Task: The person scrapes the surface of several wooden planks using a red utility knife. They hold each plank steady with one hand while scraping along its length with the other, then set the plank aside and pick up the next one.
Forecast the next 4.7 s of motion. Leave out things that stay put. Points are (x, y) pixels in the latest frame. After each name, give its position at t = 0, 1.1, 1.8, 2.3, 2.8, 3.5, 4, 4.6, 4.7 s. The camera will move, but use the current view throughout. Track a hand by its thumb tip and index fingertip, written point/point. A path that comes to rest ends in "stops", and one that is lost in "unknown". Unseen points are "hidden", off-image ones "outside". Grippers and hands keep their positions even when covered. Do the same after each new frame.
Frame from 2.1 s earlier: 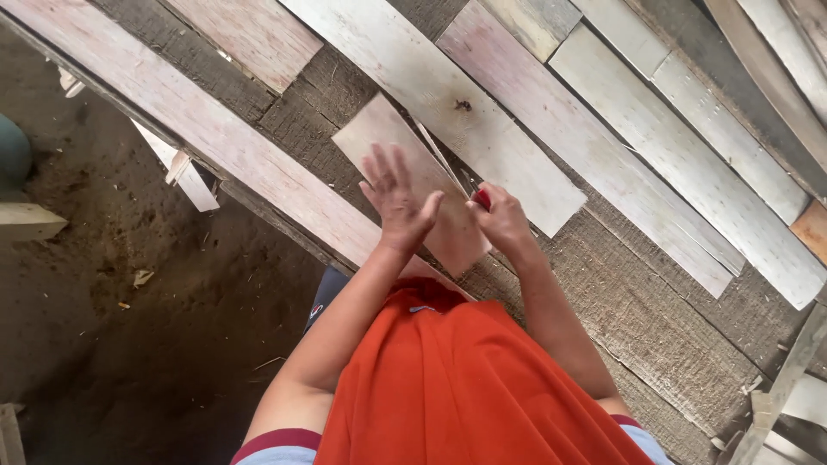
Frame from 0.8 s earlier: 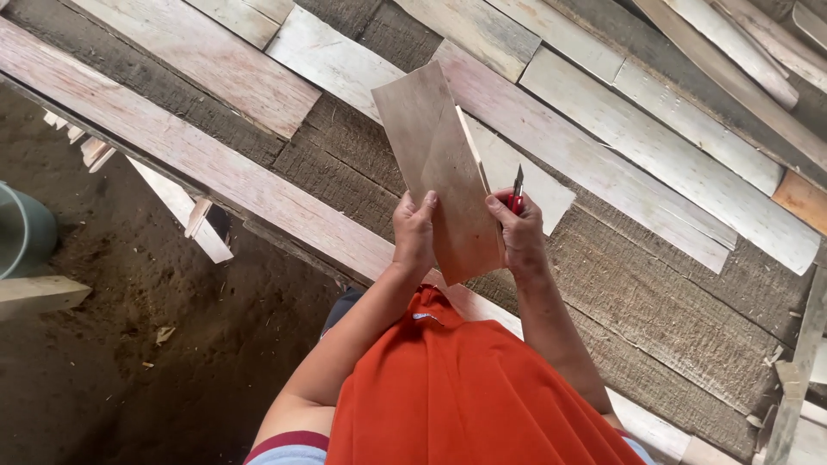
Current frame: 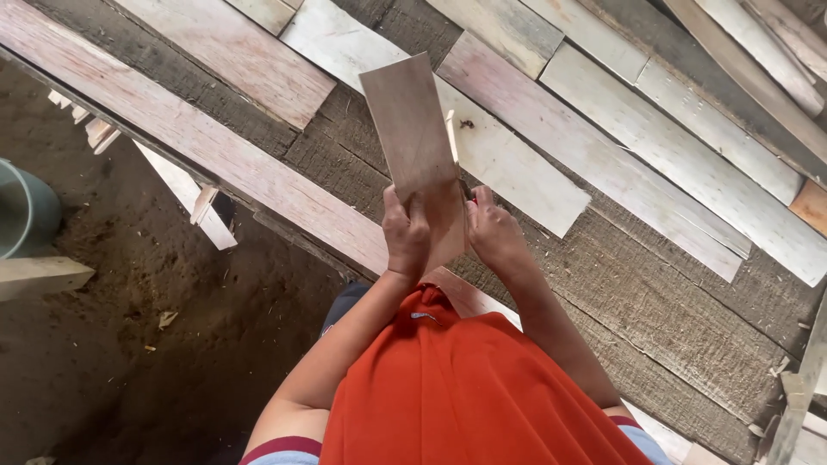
short thin wooden plank: (416, 158) (430, 89) (429, 197) (387, 63) outside outside outside outside outside
red utility knife: (473, 200) (472, 227) (499, 170) (459, 89) (402, 24) outside outside (457, 25) (457, 25)
thin wood sliver: (456, 161) (465, 206) (472, 181) stops
left hand: (417, 193)/(410, 188) (426, 168)/(416, 162) (451, 169)/(435, 168) (372, 75)/(370, 72) (352, 1)/outside outside outside outside outside
right hand: (468, 204)/(471, 198) (464, 219)/(462, 263) (491, 182)/(493, 168) (452, 91)/(453, 76) (355, 39)/outside (368, 10)/outside (407, 4)/outside (434, 40)/(454, 17) (434, 40)/(455, 14)

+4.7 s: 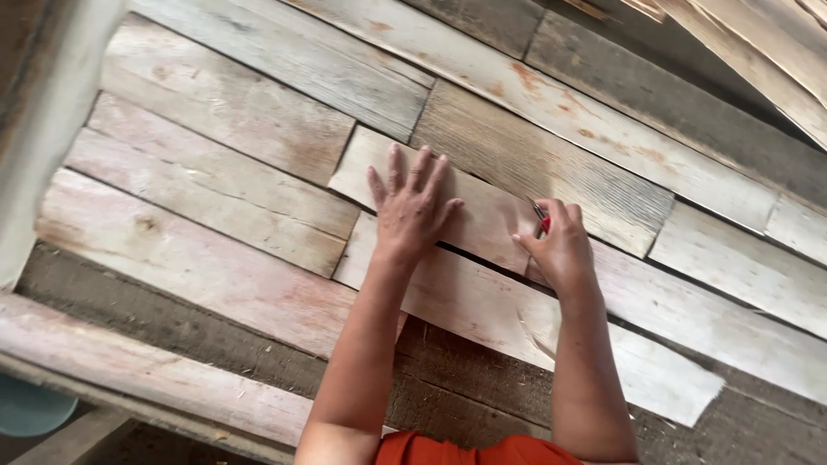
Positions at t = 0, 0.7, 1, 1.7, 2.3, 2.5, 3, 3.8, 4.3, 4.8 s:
red utility knife: (545, 223) (550, 223) (562, 224) (521, 270) (504, 316) (503, 317) (503, 320) (501, 325) (535, 357) (549, 353)
left hand: (462, 202)/(446, 160) (460, 204)/(447, 161) (459, 205)/(445, 161) (465, 204)/(447, 159) (356, 245)/(344, 210) (365, 247)/(354, 211) (371, 242)/(355, 213) (368, 240)/(352, 211) (478, 295)/(470, 252) (476, 290)/(468, 250)
right hand: (519, 243)/(540, 208) (524, 238)/(539, 206) (533, 238)/(548, 213) (486, 275)/(496, 248) (451, 337)/(460, 268) (449, 334)/(459, 268) (449, 331)/(461, 268) (445, 338)/(459, 270) (493, 357)/(493, 302) (508, 352)/(514, 295)

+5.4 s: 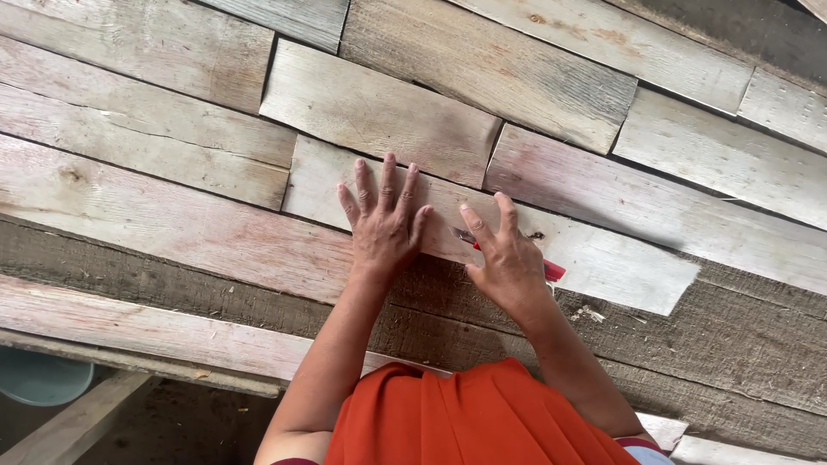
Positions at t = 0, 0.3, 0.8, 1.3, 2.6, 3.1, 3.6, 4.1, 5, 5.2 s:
red utility knife: (509, 254) (504, 255) (504, 257) (503, 259) (387, 289) stops
left hand: (430, 208)/(417, 166) (429, 207)/(416, 166) (430, 206)/(414, 164) (431, 207)/(408, 161) (333, 221)/(319, 194) (330, 221)/(317, 193) (331, 221)/(318, 193) (325, 218)/(311, 190) (287, 213)/(261, 184) (287, 213)/(261, 184)
right hand: (474, 264)/(466, 205) (470, 266)/(464, 205) (469, 267)/(463, 204) (468, 269)/(463, 206) (349, 307)/(345, 264) (349, 306)/(345, 263) (351, 305)/(342, 266) (348, 305)/(344, 265) (347, 300)/(350, 255) (346, 301)/(351, 255)

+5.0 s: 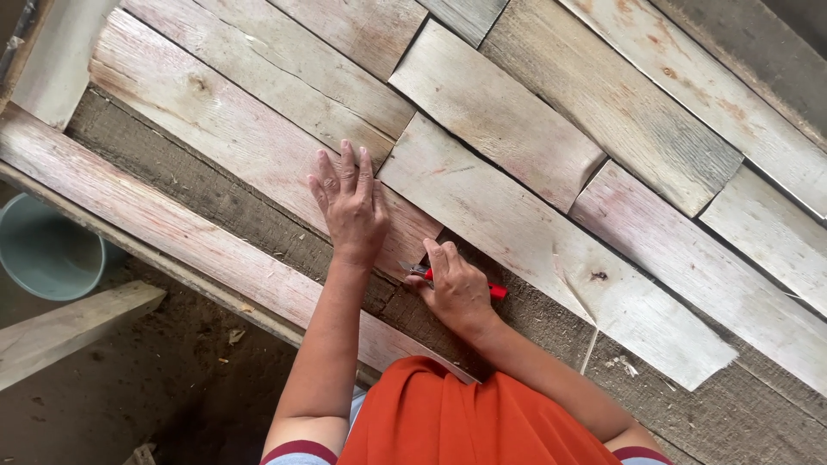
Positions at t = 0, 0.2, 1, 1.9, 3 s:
red utility knife: (455, 280) (455, 281) (537, 272) (578, 203) (591, 109)
left hand: (380, 183)/(368, 148) (380, 183)/(368, 148) (488, 216)/(485, 174) (530, 153)/(526, 117) (522, 126)/(527, 75)
right hand: (409, 282)/(428, 240) (408, 282)/(428, 240) (495, 260)/(517, 219) (540, 184)/(557, 147) (561, 79)/(573, 72)

